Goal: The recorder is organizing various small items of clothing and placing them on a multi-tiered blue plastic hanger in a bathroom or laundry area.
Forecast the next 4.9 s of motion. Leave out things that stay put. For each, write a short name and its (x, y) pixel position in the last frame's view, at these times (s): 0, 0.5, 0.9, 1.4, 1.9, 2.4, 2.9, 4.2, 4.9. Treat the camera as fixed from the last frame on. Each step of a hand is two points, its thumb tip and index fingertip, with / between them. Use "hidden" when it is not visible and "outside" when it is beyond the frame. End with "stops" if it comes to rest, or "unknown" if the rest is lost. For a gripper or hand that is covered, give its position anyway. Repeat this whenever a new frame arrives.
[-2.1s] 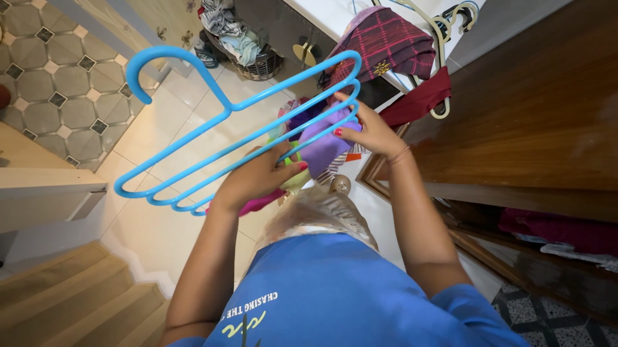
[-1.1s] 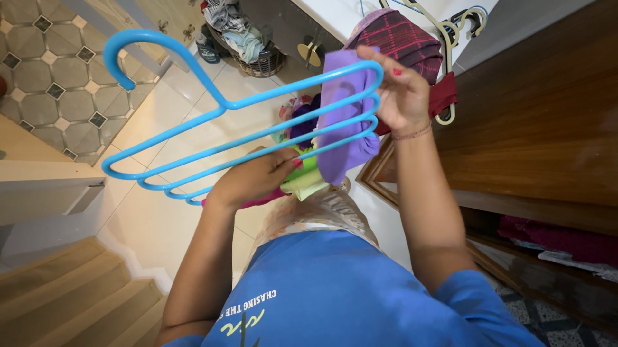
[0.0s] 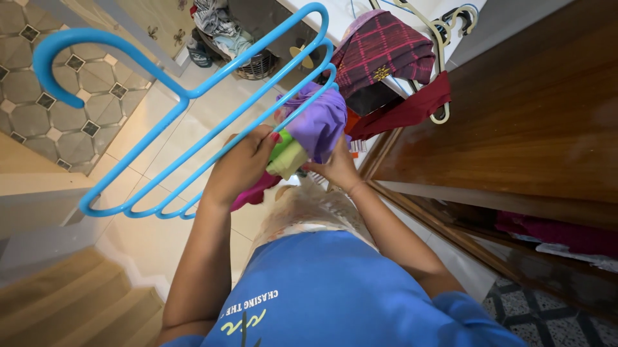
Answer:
blue multi-tier hanger with colorful gloves: (214, 130) (212, 132) (222, 129) (243, 138) (239, 136) (247, 141) (234, 137) (231, 138) (228, 136)
lavender gloves: (319, 120) (321, 118) (326, 120) (305, 122) (313, 121) (317, 117) (302, 116) (309, 110) (287, 113)
left hand: (276, 136)/(278, 140) (271, 135)/(276, 140) (271, 131)/(276, 137) (277, 136)/(281, 138) (285, 142)/(289, 148) (293, 147)/(296, 152) (278, 140)/(282, 143) (276, 136)/(280, 142) (272, 134)/(276, 139)
right hand: (303, 166)/(326, 120) (342, 141)/(345, 135) (352, 130)/(347, 116) (300, 154)/(300, 148) (295, 145)/(289, 122) (288, 159)/(286, 139) (320, 134)/(328, 123) (345, 100)/(347, 89) (312, 118)/(316, 106)

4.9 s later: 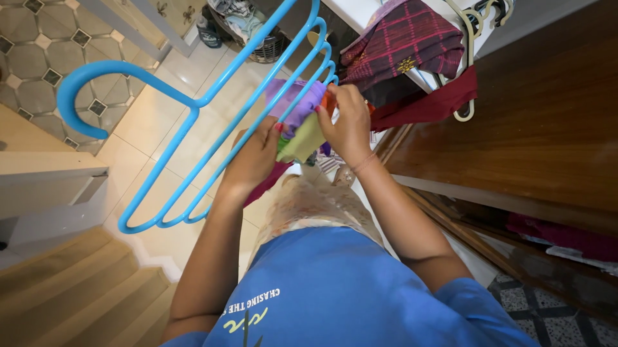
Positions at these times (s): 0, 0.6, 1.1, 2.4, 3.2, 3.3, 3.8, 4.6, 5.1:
blue multi-tier hanger with colorful gloves: (232, 127) (228, 116) (238, 118) (257, 105) (219, 92) (215, 93) (219, 105) (208, 119) (217, 99)
lavender gloves: (295, 102) (310, 95) (312, 91) (306, 167) (284, 127) (280, 126) (271, 120) (233, 124) (236, 128)
long white gloves: hidden hidden hidden (331, 114) (331, 114) (331, 114) (331, 114) (332, 110) (305, 107)
left hand: (278, 125)/(282, 130) (277, 122)/(282, 126) (282, 121)/(289, 118) (284, 141)/(277, 121) (218, 134)/(225, 134) (220, 137)/(227, 136) (229, 146)/(235, 143) (227, 154)/(231, 151) (234, 149)/(237, 140)
right hand: (321, 108)/(325, 95) (350, 79)/(352, 73) (268, 175)/(267, 168) (311, 153)/(311, 156) (310, 166)/(301, 146) (316, 164)/(307, 147) (320, 144)/(321, 138) (320, 134)/(318, 131) (305, 119)/(299, 116)

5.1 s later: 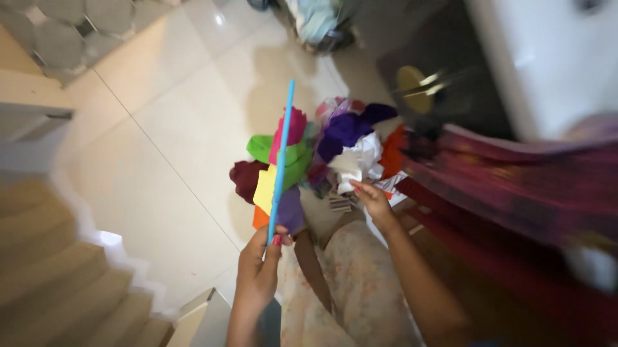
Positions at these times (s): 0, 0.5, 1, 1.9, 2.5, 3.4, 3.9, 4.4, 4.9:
blue multi-tier hanger with colorful gloves: (282, 159) (315, 168) (370, 180) (393, 173) (325, 178) (414, 175) (435, 176) (466, 202) (458, 197)
lavender gloves: (290, 210) (310, 294) (331, 261) (332, 302) (296, 315) (344, 315) (334, 315) (332, 309) (348, 325)
long white gloves: (357, 163) (392, 216) (561, 139) (359, 186) (428, 204) (399, 188) (383, 192) (375, 216) (375, 207)
left hand: (276, 240)/(284, 227) (338, 266)/(326, 218) (356, 229)/(353, 216) (345, 227)/(365, 231) (338, 252)/(342, 225) (379, 235)/(365, 250) (369, 229)/(382, 238) (369, 257)/(372, 270) (377, 254)/(390, 259)
right hand: (358, 191)/(352, 183) outside/(441, 312) unknown

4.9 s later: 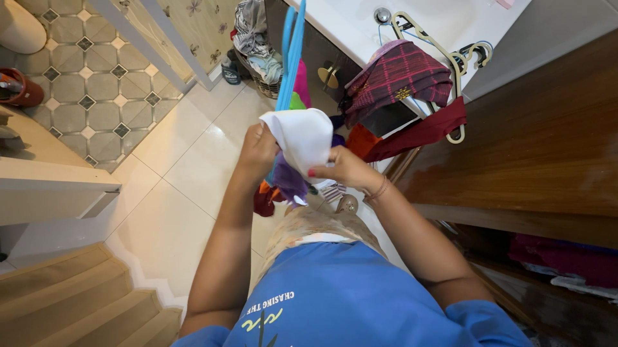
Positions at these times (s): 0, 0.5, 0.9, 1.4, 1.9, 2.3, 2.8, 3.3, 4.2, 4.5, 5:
blue multi-tier hanger with colorful gloves: (289, 72) (269, 71) (268, 68) (268, 84) (310, 52) (319, 77) (318, 75) (303, 78) (283, 77) (268, 84) (272, 131)
lavender gloves: (289, 179) (272, 164) (283, 151) (286, 178) (294, 184) (293, 186) (291, 185) (287, 183) (298, 172) (285, 160) (279, 185)
long white gloves: (302, 138) (327, 91) (319, 89) (321, 84) (299, 114) (310, 137) (303, 132) (306, 132) (309, 114) (324, 110) (316, 106)
left hand: (272, 119)/(292, 131) (279, 111)/(285, 110) (273, 110)/(285, 98) (276, 120)/(286, 115) (297, 121)/(307, 117) (291, 116)/(313, 122) (286, 116)/(308, 122) (272, 107)/(297, 115) (292, 112)/(298, 111) (287, 121)/(280, 101) (295, 120)/(288, 99)
right hand: (313, 171)/(305, 161) (376, 53)/(363, 49) (369, 52)/(384, 74) (349, 85)/(353, 9) (324, 100)/(321, 47) (311, 156)/(304, 135) (321, 143)/(315, 136) (335, 147)/(325, 142) (320, 122)/(312, 97) (353, 98)/(344, 81) (376, 94)/(369, 78)

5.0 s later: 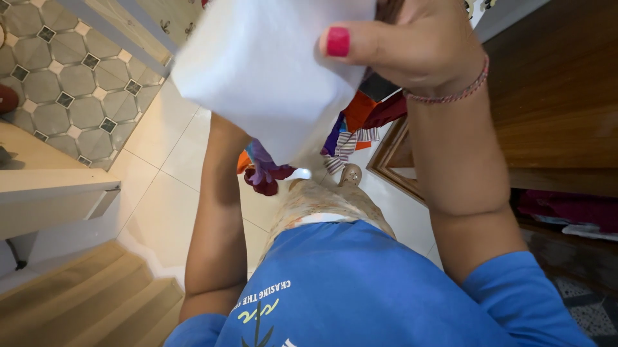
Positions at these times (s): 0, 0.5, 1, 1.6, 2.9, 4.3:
blue multi-tier hanger with colorful gloves: (248, 108) (259, 153) (272, 132) (287, 109) (269, 44) (213, 91)
lavender gloves: (267, 166) (281, 156) (282, 169) (283, 181) (271, 163) (257, 172)
long white gloves: (275, 72) (298, 76) (299, 69) (313, 66) (267, 100) (430, 97)
left hand: (273, 93)/(262, 69) (288, 108)/(284, 88) (294, 125)/(303, 122) (317, 138)/(321, 141) (225, 79)/(247, 89) (228, 109)/(232, 111)
right hand: (344, 47)/(334, 27) (346, 56)/(339, 41) (343, 9)/(363, 22) unknown

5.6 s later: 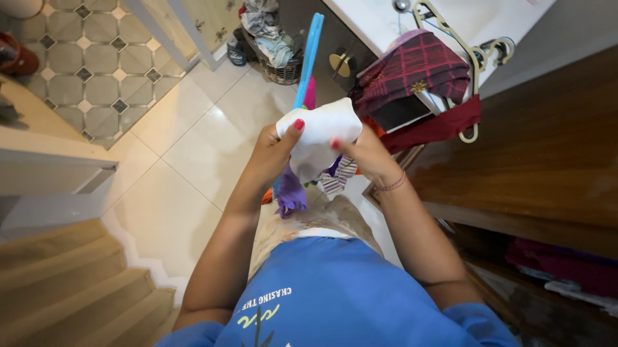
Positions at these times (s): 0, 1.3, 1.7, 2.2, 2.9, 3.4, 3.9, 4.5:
blue multi-tier hanger with colorful gloves: (306, 77) outside outside outside outside outside outside outside
lavender gloves: (290, 192) (69, 301) outside outside outside outside outside hidden
long white gloves: (319, 133) (134, 238) (34, 204) outside outside outside outside hidden
left hand: (300, 126)/(311, 138) (11, 252)/(3, 238) outside outside outside outside outside outside
right hand: (331, 142)/(326, 120) (116, 224)/(108, 220) (30, 217)/(27, 215) outside outside outside outside outside

